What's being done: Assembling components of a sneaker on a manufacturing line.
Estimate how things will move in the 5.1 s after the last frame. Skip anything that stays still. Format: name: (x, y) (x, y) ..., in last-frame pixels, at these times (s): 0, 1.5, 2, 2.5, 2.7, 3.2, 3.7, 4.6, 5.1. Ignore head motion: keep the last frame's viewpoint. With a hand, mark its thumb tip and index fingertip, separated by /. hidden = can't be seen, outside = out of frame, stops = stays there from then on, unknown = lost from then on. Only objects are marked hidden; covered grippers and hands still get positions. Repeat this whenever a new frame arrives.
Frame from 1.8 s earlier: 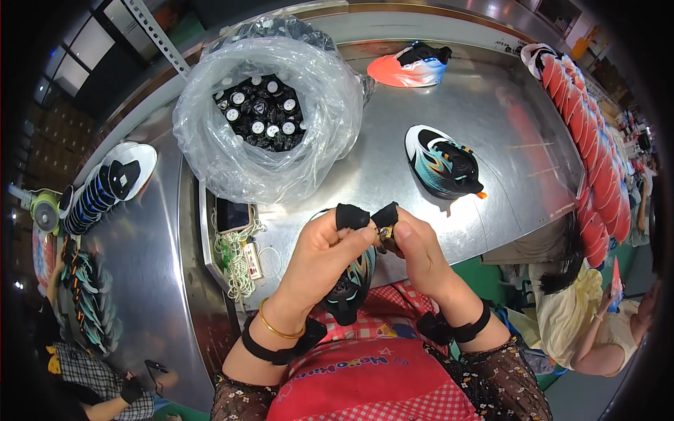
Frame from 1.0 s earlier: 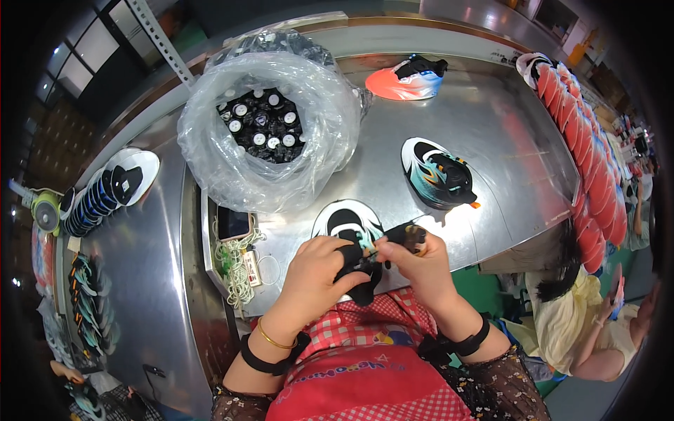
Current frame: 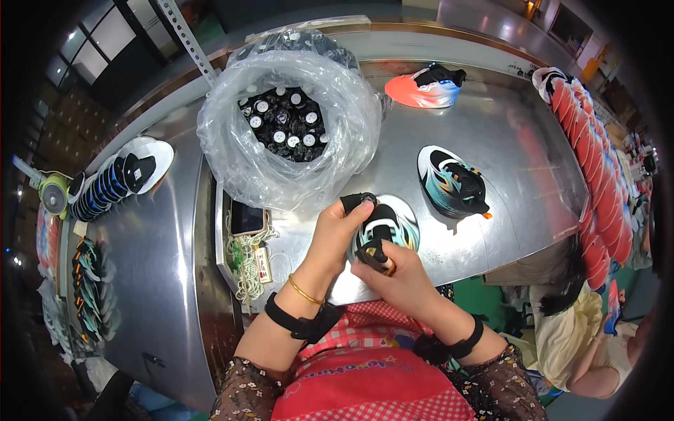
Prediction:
teal, black and white sneaker upper: (382, 237) (384, 232) (358, 253) (136, 248) (99, 256) (99, 256) (99, 256) hidden hidden
teal, black and white sneaker upper: (453, 183) (453, 183) (453, 183) (453, 183) (440, 185) (372, 230) (353, 242) (365, 235) (365, 235)
small yellow and black snips: (379, 260) (454, 233) (440, 247) (434, 243) (432, 241) (428, 238) (416, 241) (389, 248) (397, 245)
left hand: (370, 205)/(373, 204) (374, 248)/(391, 229) (361, 237)/(381, 218) (166, 224)/(160, 216) (307, 206)/(295, 175) (358, 244)/(358, 222) (318, 154)/(313, 151) (333, 213)/(336, 199) (345, 219)/(344, 199)
right hand: (356, 272)/(361, 262) (423, 233)/(430, 219) (414, 235)/(423, 211) unknown

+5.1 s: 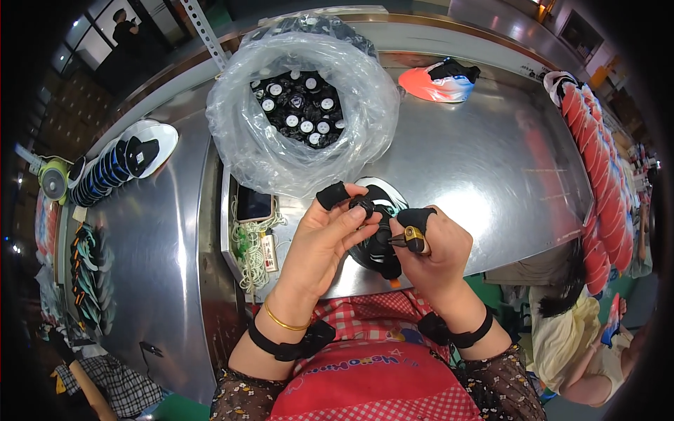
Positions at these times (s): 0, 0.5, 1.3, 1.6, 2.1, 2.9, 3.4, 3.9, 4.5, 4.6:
small yellow and black snips: (412, 240) (404, 241) (439, 218) (440, 194) (439, 203) (413, 245) (406, 245) (423, 238) (423, 226) (424, 229)
round black and white lacing dial: (361, 206) (377, 212) (378, 225) (413, 256) (408, 253) (361, 200) (380, 208) (388, 215) (370, 206) (368, 209)
left hand: (360, 210)/(359, 190) (373, 215)/(377, 197) (377, 233)/(376, 199) (403, 266)/(406, 243) (399, 260)/(401, 244) (350, 202)/(362, 191) (374, 210)/(378, 199) (380, 217)/(386, 205) (366, 214)/(368, 197) (364, 216)/(366, 198)
right hand: (395, 225)/(408, 226) (395, 234)/(407, 232) (408, 215)/(420, 215) (409, 199)/(420, 204) (405, 204)/(400, 200) (394, 226)/(406, 222) (394, 226)/(405, 218) (394, 231)/(398, 199) (392, 232)/(401, 195) (396, 231)/(404, 214)

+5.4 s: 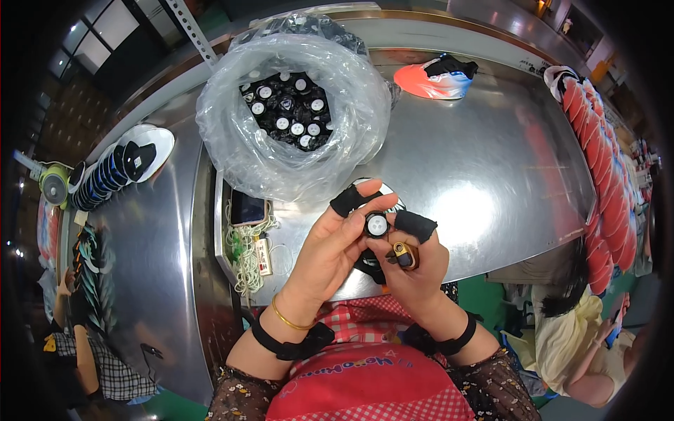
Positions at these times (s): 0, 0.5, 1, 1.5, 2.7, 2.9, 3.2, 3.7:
small yellow and black snips: (402, 255) (406, 250) (406, 242) (406, 244) (402, 243) (403, 244) (411, 238) (430, 225)
round black and white lacing dial: (376, 224) (373, 221) (373, 215) (373, 217) (357, 205) (359, 206) (374, 212) hidden
left hand: (358, 212)/(372, 183) (365, 215)/(378, 201) (350, 202)/(377, 197) (362, 226)/(368, 195) (351, 209)/(352, 195) (352, 210)/(353, 198) (361, 216)/(367, 203) (394, 239)/(381, 191)
right hand: (372, 240)/(395, 215) (374, 238)/(391, 214) (378, 231)/(390, 206) (372, 233)/(387, 210) (377, 233)/(388, 233) (377, 236)/(388, 237) (373, 234)/(383, 222) (403, 223)/(408, 219)

